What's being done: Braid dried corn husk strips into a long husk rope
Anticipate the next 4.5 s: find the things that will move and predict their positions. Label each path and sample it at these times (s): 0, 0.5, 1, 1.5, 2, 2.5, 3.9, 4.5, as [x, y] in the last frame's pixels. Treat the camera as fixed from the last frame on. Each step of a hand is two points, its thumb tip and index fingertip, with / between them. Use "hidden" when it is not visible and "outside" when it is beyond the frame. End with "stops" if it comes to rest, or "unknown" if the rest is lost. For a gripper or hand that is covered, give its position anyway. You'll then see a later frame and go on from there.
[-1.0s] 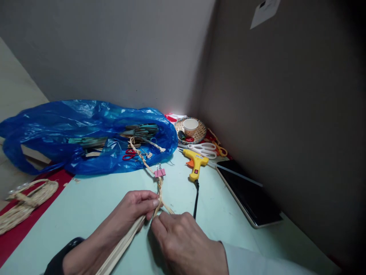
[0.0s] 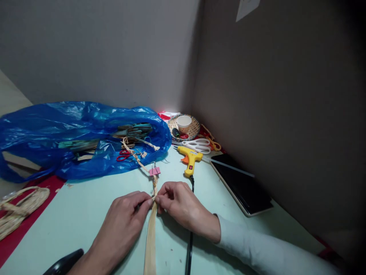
left hand: [153, 199]/[153, 214] [151, 212]/[157, 217] [155, 209]/[156, 219] [159, 208]/[158, 209] [160, 196]/[153, 207] [159, 201]/[155, 211] [156, 210]/[159, 215] [158, 236]/[165, 217]
right hand: [159, 199]/[158, 206] [162, 203]/[156, 208] [161, 202]/[157, 206] [160, 201]/[157, 203] [163, 205]/[160, 214] [157, 227]/[154, 220] [161, 204]/[164, 216] [159, 203]/[157, 213]

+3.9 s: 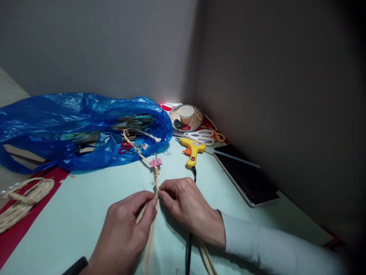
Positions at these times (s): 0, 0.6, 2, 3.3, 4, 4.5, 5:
left hand: [157, 200]/[160, 205] [159, 225]/[166, 207] unknown
right hand: [162, 194]/[165, 206] [160, 194]/[159, 203] [154, 197]/[156, 197] [163, 196]/[162, 203] [164, 199]/[165, 209] [155, 222]/[152, 217] [155, 197]/[159, 209]

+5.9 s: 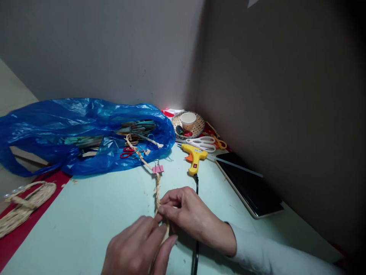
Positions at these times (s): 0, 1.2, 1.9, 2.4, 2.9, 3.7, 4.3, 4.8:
left hand: [159, 236]/[164, 235] [162, 207]/[163, 215] [160, 212]/[157, 216] [158, 234]/[161, 243] unknown
right hand: [161, 210]/[161, 217] [147, 252]/[152, 261] [159, 209]/[162, 220] [164, 213]/[163, 223] [164, 214]/[160, 220] [161, 212]/[159, 222] [155, 243]/[155, 248] [161, 216]/[163, 235]

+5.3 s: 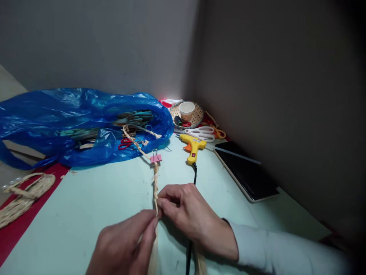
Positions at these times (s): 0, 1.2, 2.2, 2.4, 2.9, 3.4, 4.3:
left hand: [152, 222]/[157, 222] [159, 204]/[161, 211] [158, 205]/[159, 199] [159, 210]/[154, 208] [152, 229]/[160, 235] [150, 228]/[156, 233] [161, 210]/[162, 223]
right hand: [163, 203]/[162, 215] [161, 209]/[166, 225] [154, 204]/[157, 215] [156, 206]/[162, 222] [162, 213]/[178, 221] [158, 211]/[160, 231] [159, 234]/[161, 234]

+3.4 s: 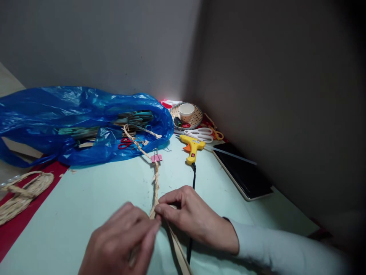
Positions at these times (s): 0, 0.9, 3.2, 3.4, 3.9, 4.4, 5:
left hand: [152, 225]/[158, 230] [163, 207]/[163, 220] [155, 215]/[151, 217] [165, 203]/[164, 209] [163, 208]/[152, 233] [164, 213]/[162, 213] [159, 220]/[154, 228]
right hand: [159, 209]/[161, 227] [161, 231]/[162, 231] [163, 212]/[163, 227] [164, 212]/[165, 224] [163, 225]/[162, 233] [153, 222]/[158, 223] [160, 215]/[167, 230]

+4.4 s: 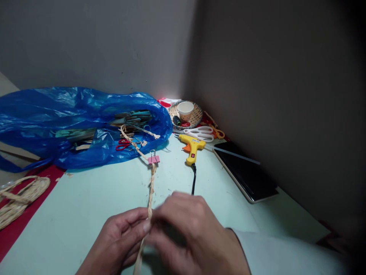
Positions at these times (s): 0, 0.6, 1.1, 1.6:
left hand: [161, 220]/[160, 218] [157, 227]/[153, 234] unknown
right hand: [150, 230]/[156, 230] [157, 221]/[166, 237] [156, 229]/[166, 250] [159, 228]/[155, 252]

